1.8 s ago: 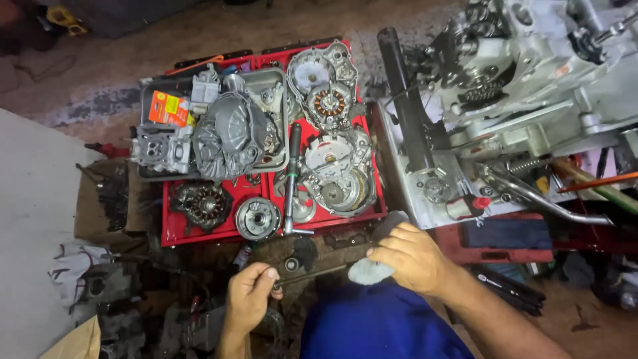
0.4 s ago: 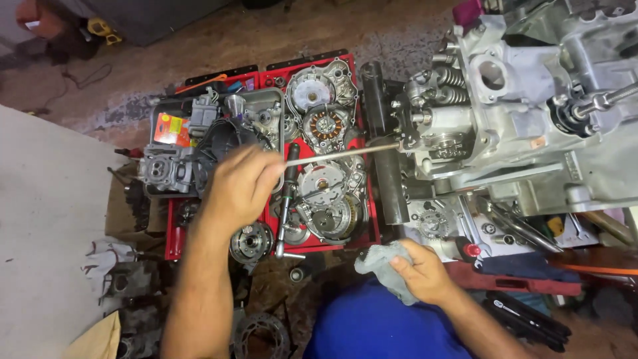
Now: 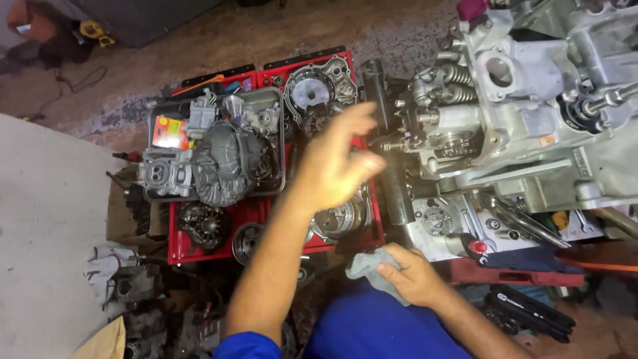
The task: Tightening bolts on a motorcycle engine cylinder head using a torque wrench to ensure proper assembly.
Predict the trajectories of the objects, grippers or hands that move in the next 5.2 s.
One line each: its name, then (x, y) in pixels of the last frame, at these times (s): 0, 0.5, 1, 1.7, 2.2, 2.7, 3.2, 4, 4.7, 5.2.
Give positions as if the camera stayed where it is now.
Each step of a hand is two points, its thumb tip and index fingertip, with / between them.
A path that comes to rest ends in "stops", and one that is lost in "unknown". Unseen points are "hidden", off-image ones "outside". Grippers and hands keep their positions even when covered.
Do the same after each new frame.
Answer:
long steel cylinder head bolt: (389, 146) (389, 146) (389, 146) (396, 143) (406, 143) (403, 143) stops
left hand: (379, 157)/(371, 105) (398, 176)/(383, 103) (392, 181)/(392, 116) (393, 157)/(393, 126) (401, 144)/(380, 159) (394, 140)/(381, 159) (402, 159)/(395, 139) (405, 162)/(396, 128) (391, 154)/(387, 142) (392, 164)/(390, 144)

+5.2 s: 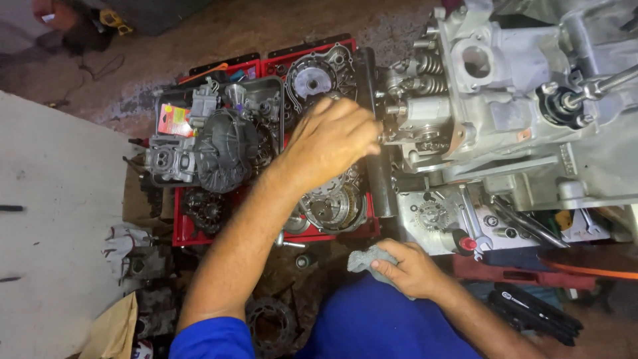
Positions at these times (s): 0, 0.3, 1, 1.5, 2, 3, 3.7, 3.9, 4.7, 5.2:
grey cloth rag: (370, 262) (371, 262) (362, 257) (361, 257) (357, 255) (350, 253) (295, 277) (272, 317) (270, 310) (269, 316)
torque wrench with green rings: (281, 235) (281, 235) (281, 235) (281, 235) (281, 235) (281, 235) (281, 235) (178, 225) (183, 283) (171, 263)
left hand: (376, 157)/(374, 137) (375, 141)/(368, 131) (384, 162)/(369, 124) (382, 161)/(358, 147) (383, 159)/(360, 152) (388, 154)/(369, 143) (282, 282)/(280, 267) (256, 314)/(256, 308) (251, 291)/(261, 303) (224, 308)/(249, 294)
right hand: (374, 263)/(372, 252) (374, 262)/(371, 252) (366, 259)/(362, 247) (364, 258)/(362, 247) (360, 256)/(359, 246) (353, 256)/(354, 248) (291, 247)/(288, 234) (272, 239)/(281, 232) (275, 248)/(284, 234) (279, 259)/(266, 244)

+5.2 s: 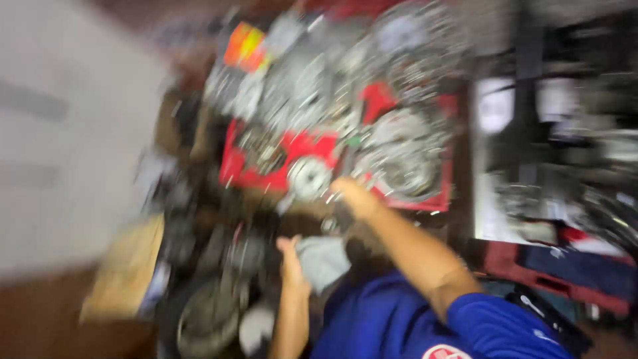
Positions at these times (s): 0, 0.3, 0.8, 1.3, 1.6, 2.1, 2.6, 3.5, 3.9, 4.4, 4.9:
grey cloth rag: (322, 260) (328, 262) (366, 243) (424, 214) (484, 184) (481, 137) (498, 127) (498, 127) (478, 134) (487, 138) (495, 126)
torque wrench with green rings: (348, 160) (344, 178) (338, 195) (532, 208) (634, 87) outside outside (606, 218) (570, 227) (600, 184) (539, 210)
left hand: (281, 243)/(301, 235) (302, 233)/(321, 239) (350, 295)/(326, 234) (416, 261)/(414, 215) (445, 113)/(463, 135) (498, 53)/(513, 68) (506, 47)/(529, 65) (518, 65)/(551, 52) (504, 104)/(537, 69) (495, 46)/(542, 71) (518, 35)/(548, 75)
right hand: (341, 208)/(330, 189) (330, 209)/(331, 199) (325, 278)/(325, 262) (467, 265)/(482, 243) unknown

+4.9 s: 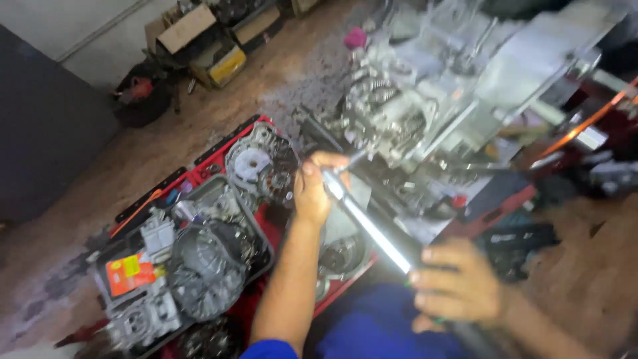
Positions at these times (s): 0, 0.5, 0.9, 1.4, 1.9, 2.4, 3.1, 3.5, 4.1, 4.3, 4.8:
grey cloth rag: (347, 211) (344, 214) (344, 213) (346, 205) (343, 206) (346, 215) (354, 195) (346, 215) (354, 196) (350, 196) (347, 209)
torque wrench with green rings: (411, 271) (419, 270) (421, 196) (399, 155) (401, 279) (412, 229) (366, 251) (430, 207) (378, 260) (358, 245) (431, 243)
left hand: (306, 164)/(344, 161) (308, 158)/(348, 165) (305, 157)/(346, 157) (300, 155)/(341, 158) (296, 154)/(336, 160) (286, 157)/(336, 159) (289, 143)/(332, 159) (294, 143)/(331, 154) (312, 144)/(341, 158) (315, 145)/(340, 158) (311, 141)/(341, 152)
right hand: (420, 324)/(426, 295) (444, 328)/(441, 287) (459, 180)/(445, 187) (500, 149)/(477, 107) (440, 325)/(437, 306) (601, 288)/(547, 249) (386, 317)/(378, 277) outside/(551, 216) (403, 321)/(396, 293) (372, 300)/(370, 275) (575, 327)/(568, 356)

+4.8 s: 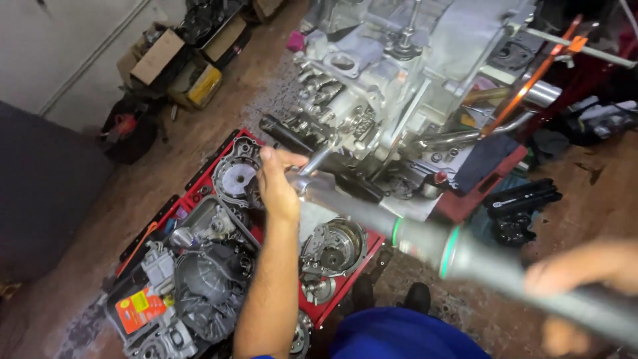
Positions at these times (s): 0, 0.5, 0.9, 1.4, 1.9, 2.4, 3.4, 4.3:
grey cloth rag: (316, 212) (318, 192) (321, 195) (319, 202) (317, 191) stops
torque wrench with green rings: (399, 232) (364, 256) (366, 258) (408, 255) (367, 262) (353, 257) (400, 268) (377, 265)
left hand: (266, 154)/(302, 158) (269, 151)/(301, 161) (264, 150)/(300, 159) (273, 144)/(302, 160) (283, 148)/(301, 166) (288, 150)/(300, 167) (285, 147)/(304, 161) (295, 156)/(307, 168)
right hand: (549, 291)/(549, 320) (404, 319)/(388, 276) (410, 325)/(393, 290) outside/(459, 278) (392, 322)/(390, 283) (366, 301)/(365, 268) (452, 339)/(456, 289) (408, 322)/(416, 285)

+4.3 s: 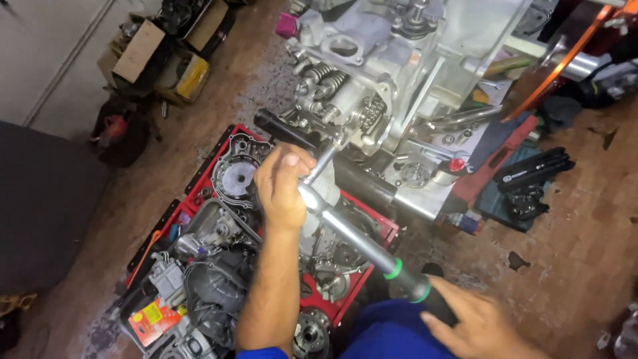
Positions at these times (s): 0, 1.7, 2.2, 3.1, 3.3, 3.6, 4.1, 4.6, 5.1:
grey cloth rag: (322, 199) (318, 209) (321, 204) (319, 193) (320, 192) (323, 190) (318, 205) (321, 238) (276, 270)
torque wrench with green rings: (393, 267) (437, 251) (422, 277) (421, 270) (423, 271) (420, 268) (411, 265) (425, 278) (348, 321)
left hand: (293, 160)/(308, 171) (287, 150)/(308, 163) (293, 158)/(308, 172) (294, 158)/(311, 170) (293, 155)/(310, 169) (295, 154)/(312, 167) (294, 154)/(309, 167) (264, 192)/(298, 179) (202, 278)/(212, 263)
right hand: (428, 317)/(433, 279) (549, 341)/(529, 271) (486, 343)/(481, 276) (486, 340)/(480, 272) (487, 340)/(481, 270) (479, 337)/(476, 273) (473, 336)/(471, 278) (534, 355)/(500, 280) outside/(453, 320)

